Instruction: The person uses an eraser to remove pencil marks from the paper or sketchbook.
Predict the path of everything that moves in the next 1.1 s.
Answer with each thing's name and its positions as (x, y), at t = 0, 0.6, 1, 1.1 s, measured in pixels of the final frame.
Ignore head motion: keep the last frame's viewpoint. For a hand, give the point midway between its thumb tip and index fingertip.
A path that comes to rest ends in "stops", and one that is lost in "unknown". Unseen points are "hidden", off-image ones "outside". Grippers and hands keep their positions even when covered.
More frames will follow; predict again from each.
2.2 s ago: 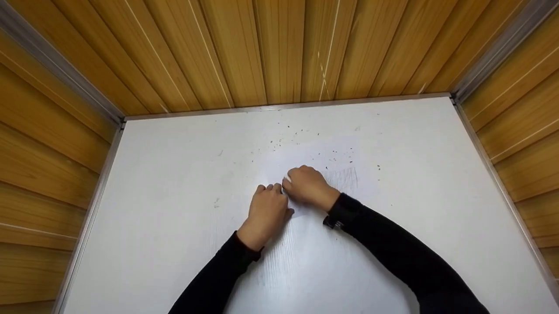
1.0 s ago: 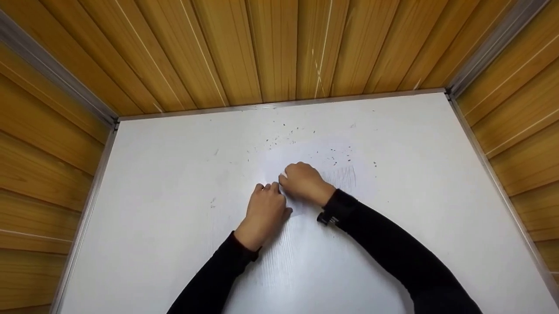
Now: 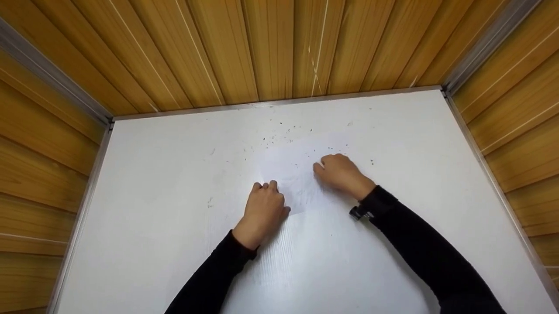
small white eraser: (320, 163) (316, 165) (348, 159) hidden
right hand: (323, 168) (322, 171) (352, 166) unknown

